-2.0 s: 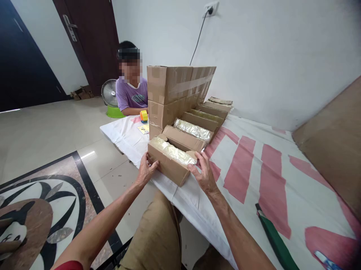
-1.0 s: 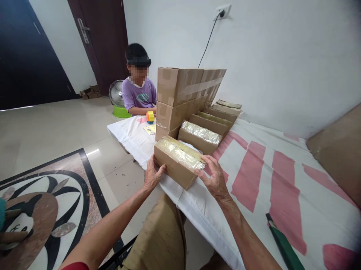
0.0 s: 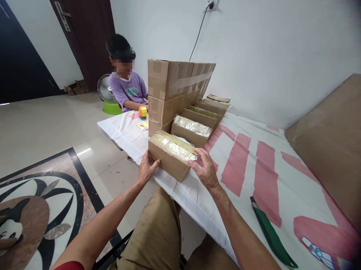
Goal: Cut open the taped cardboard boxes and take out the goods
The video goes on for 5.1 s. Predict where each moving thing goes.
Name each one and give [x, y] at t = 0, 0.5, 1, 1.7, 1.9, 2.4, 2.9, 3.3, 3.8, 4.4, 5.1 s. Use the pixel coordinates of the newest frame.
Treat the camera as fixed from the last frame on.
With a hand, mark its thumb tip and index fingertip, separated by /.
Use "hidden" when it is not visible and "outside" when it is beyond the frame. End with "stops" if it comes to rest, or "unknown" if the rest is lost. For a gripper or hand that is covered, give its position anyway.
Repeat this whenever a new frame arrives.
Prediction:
green utility knife: [272, 235] [272, 235] [272, 235] [272, 235] [272, 235] [272, 235] [272, 235] [272, 235] [272, 235] [269, 221] [254, 206]
left hand: [159, 160]/[149, 148] [165, 171]/[152, 155] [171, 169]/[159, 152] [169, 169]/[161, 155] [166, 170]/[161, 155] [167, 171]/[161, 155] [167, 171]/[162, 154] [167, 171]/[161, 155] [166, 171]/[159, 155] [164, 174]/[162, 159] [129, 127]/[119, 124]
right hand: [190, 159]/[193, 148] [204, 169]/[208, 160] [195, 180]/[193, 173] [196, 179]/[194, 174] [196, 178]/[194, 174] [196, 176]/[194, 173] [195, 175]/[194, 173] [202, 178]/[199, 176] [239, 213]/[233, 207] [269, 229]/[268, 220] [155, 179]/[155, 162]

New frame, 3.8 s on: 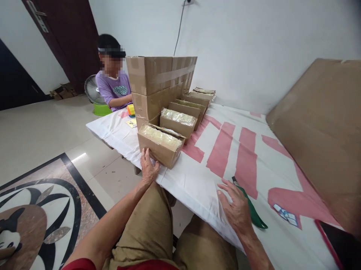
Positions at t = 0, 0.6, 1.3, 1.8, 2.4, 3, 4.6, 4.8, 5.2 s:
slit-open cardboard box with yellowish tape: [161, 145] [161, 145] [161, 145] [161, 145] [161, 145] [161, 145] hidden [174, 133] [178, 127]
cardboard box with yellowish taped top: hidden [129, 127] [131, 128] [130, 130] [104, 151] [222, 201] [222, 196] stops
green utility knife: [252, 208] [246, 194] [254, 203] stops
left hand: [156, 162]/[148, 148] [154, 165]/[151, 152] [117, 124]/[108, 122] [113, 123]/[112, 121] [83, 153]/[84, 158] [182, 186]/[179, 178] unknown
right hand: [220, 190]/[217, 186] [247, 201]/[248, 194] [144, 169]/[143, 154] [127, 155]/[132, 142] [127, 174]/[127, 159] [264, 248]/[263, 235] [235, 227]/[241, 223] [236, 226]/[241, 220] unknown

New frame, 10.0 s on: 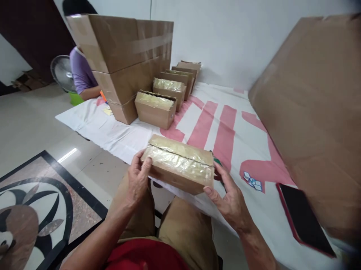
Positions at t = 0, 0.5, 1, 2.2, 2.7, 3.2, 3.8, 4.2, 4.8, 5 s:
cardboard box with yellowish taped top: [179, 164] [199, 181] [190, 165] [188, 164] [189, 165] [190, 167] [191, 166] [189, 169] [188, 164] [189, 160]
green utility knife: [217, 161] hidden hidden [201, 157] [222, 161] [228, 179] [235, 200] stops
red food packet: hidden hidden hidden hidden hidden hidden [191, 161] [191, 161] [188, 160] [185, 156]
left hand: [150, 158]/[148, 151] [182, 202]/[166, 178] [159, 161]/[156, 152] [165, 153]/[168, 140] [164, 154]/[169, 142] [166, 153]/[168, 140] [163, 160]/[159, 159] [163, 163]/[155, 165] [164, 166]/[160, 162] [160, 162]/[160, 159]
right hand: [207, 185]/[213, 162] [239, 196]/[242, 180] [229, 180]/[225, 169] [198, 159]/[195, 154] [214, 166]/[231, 169] unknown

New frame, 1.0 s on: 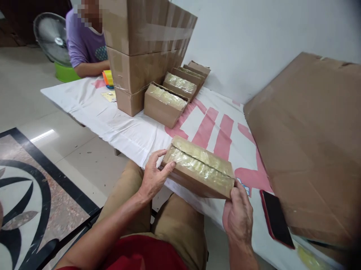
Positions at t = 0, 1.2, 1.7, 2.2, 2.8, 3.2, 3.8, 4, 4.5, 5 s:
cardboard box with yellowish taped top: [198, 168] [198, 167] [198, 168] [199, 170] [206, 172] [200, 173] [203, 168] [202, 165] stops
green utility knife: hidden [220, 164] [235, 170] [236, 187] [237, 205] stops
red food packet: hidden hidden hidden hidden [201, 165] [201, 165] [198, 164] [194, 159] [269, 128] [222, 120]
left hand: [174, 162]/[168, 152] [178, 154]/[181, 141] [175, 155]/[180, 143] [178, 154]/[180, 141] [181, 163]/[173, 160] [182, 166]/[170, 166] [179, 168]/[173, 164] [172, 163]/[174, 160] [167, 146]/[166, 124] [198, 116]/[184, 102]
right hand: [238, 188]/[230, 176] [216, 167]/[210, 159] [227, 174]/[240, 178] unknown

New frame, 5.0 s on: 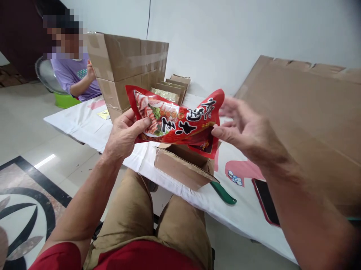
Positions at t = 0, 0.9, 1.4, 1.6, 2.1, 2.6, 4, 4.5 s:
cardboard box with yellowish taped top: [186, 164] [186, 164] [186, 164] [186, 164] [186, 164] [192, 156] [165, 152] [155, 144]
red food packet: [176, 120] [136, 106] [143, 124] [146, 124] [148, 122] stops
left hand: [158, 119]/[154, 112] [126, 106]/[121, 102] unknown
right hand: [205, 127]/[207, 107] [158, 105]/[154, 100] [155, 122]/[159, 124] [160, 117]/[161, 120] [224, 130]/[219, 129] [207, 175]/[217, 157] [185, 164]/[183, 157] [171, 164]/[180, 147]

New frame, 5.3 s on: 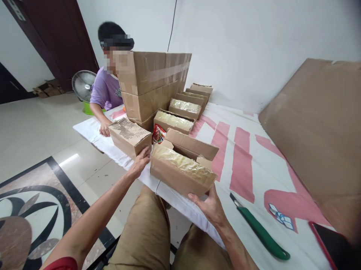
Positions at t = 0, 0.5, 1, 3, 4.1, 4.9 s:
cardboard box with yellowish taped top: [183, 165] [173, 159] [160, 146] hidden [170, 130] [170, 130]
cardboard box with torn corrugated top: [130, 137] [130, 137] [130, 137] [130, 137] [118, 130] [211, 187]
left hand: [150, 159]/[151, 146] [146, 167]/[146, 160] [148, 167]/[140, 155] unknown
right hand: [189, 190]/[200, 173] [179, 183]/[191, 165] [170, 174]/[182, 157] [175, 169]/[177, 156] [134, 154]/[135, 140] [235, 207]/[230, 194]

